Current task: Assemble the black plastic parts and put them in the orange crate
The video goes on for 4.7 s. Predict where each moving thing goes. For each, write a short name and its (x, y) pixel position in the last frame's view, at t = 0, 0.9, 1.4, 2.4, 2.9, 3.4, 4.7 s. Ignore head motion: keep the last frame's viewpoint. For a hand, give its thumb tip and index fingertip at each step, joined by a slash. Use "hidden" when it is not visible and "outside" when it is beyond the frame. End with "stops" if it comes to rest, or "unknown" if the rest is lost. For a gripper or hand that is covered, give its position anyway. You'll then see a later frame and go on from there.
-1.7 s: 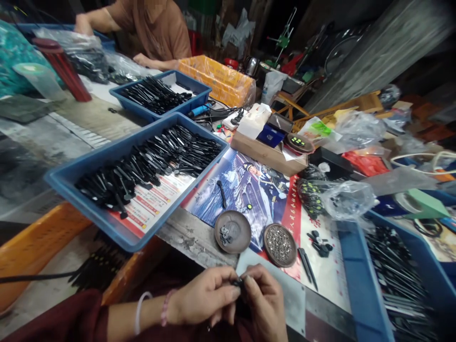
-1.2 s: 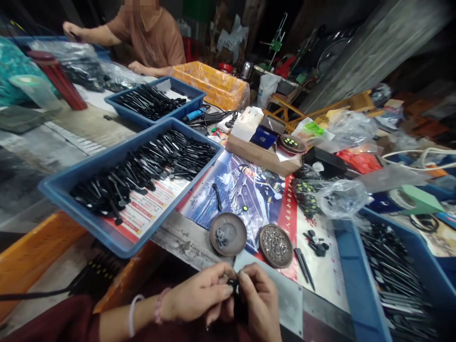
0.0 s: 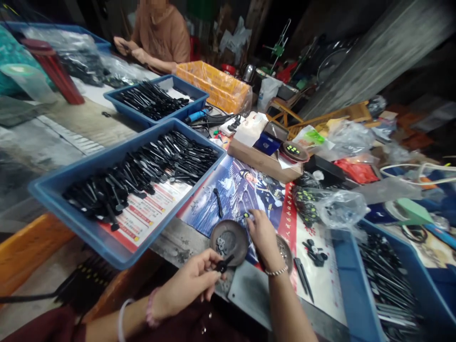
black plastic drawing compass: (222, 266) (227, 258) (231, 264) (232, 266) (235, 273) (238, 284) (230, 264)
small green and black cap: (247, 216) hidden hidden (234, 274) hidden hidden hidden
left hand: (221, 272)/(222, 265) (228, 264)/(228, 259) (233, 269)/(232, 265) (229, 274)/(231, 265) (230, 283)/(234, 274) (231, 294)/(240, 283) (225, 272)/(233, 263)
right hand: (249, 219)/(247, 215) (237, 263)/(235, 262) (242, 277)/(237, 264) (232, 277)/(236, 269) (235, 278)/(239, 272) (249, 284)/(239, 296) (236, 261)/(231, 271)

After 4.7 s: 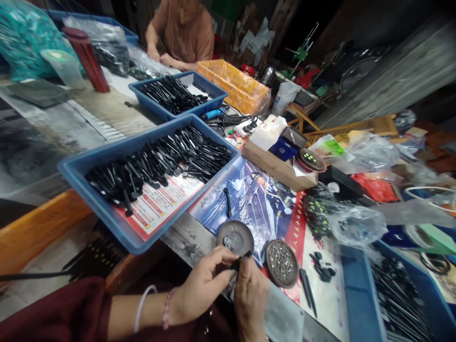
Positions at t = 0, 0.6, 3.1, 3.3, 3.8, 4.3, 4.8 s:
black plastic drawing compass: (237, 263) (239, 264) (247, 264) (241, 273) (246, 268) (232, 249) (238, 252)
left hand: (231, 270)/(241, 262) (236, 274)/(241, 268) (243, 271)/(240, 260) (242, 275)/(247, 267) (239, 275)/(244, 271) (231, 250)/(232, 242) (240, 263)/(241, 259)
right hand: (245, 261)/(236, 270) (250, 264)/(239, 273) (248, 264)/(242, 275) (246, 264)/(235, 284) (244, 265)/(238, 278) (222, 277)/(216, 271) (226, 276)/(222, 283)

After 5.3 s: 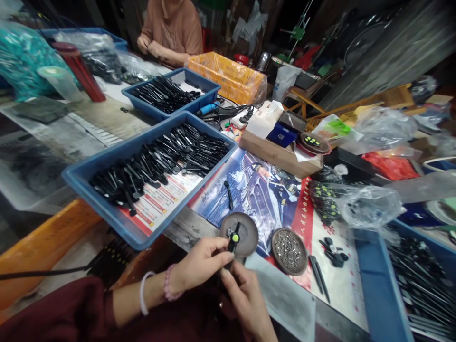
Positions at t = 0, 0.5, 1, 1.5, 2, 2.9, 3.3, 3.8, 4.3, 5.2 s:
black plastic drawing compass: (234, 243) (229, 250) (232, 247) (231, 249) (228, 262) (236, 248) (238, 246) (232, 239) (228, 248) (232, 243)
small green and black cap: (235, 238) (231, 243) (235, 242) (233, 243) (230, 256) hidden hidden (234, 234) (231, 242) (235, 237)
left hand: (234, 256)/(235, 262) (227, 263)/(223, 273) (233, 257)/(232, 264) (231, 264)/(229, 269) (210, 278)/(235, 270) (228, 260)/(227, 271) (234, 262)/(242, 262) (234, 250)/(233, 255) unknown
right hand: (223, 267)/(222, 282) (223, 280)/(225, 296) (222, 272)/(214, 280) (220, 274)/(218, 288) unknown

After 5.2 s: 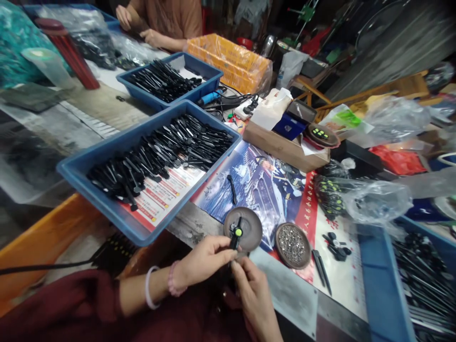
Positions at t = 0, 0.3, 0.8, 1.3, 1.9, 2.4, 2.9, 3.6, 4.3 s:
black plastic drawing compass: (236, 238) (238, 243) (236, 243) (235, 244) (234, 239) (234, 247) (231, 262) (223, 275) (222, 255)
small green and black cap: (239, 232) (241, 243) (239, 244) (237, 245) (236, 234) (238, 240) (232, 257) (225, 266) (223, 248)
left hand: (238, 253)/(241, 258) (234, 258)/(234, 266) (228, 260)/(231, 264) (228, 262)/(224, 271) (232, 254)/(231, 260) (236, 258)/(236, 265) (223, 279)/(230, 280) (209, 309)/(226, 296) (226, 271)/(232, 268)
right hand: (234, 260)/(233, 275) (238, 246)/(240, 264) (234, 244)/(237, 260) (230, 246)/(239, 261) (224, 269)/(221, 284) (226, 273)/(223, 289) (236, 303)/(246, 327) (234, 325)/outside (216, 279)/(217, 293)

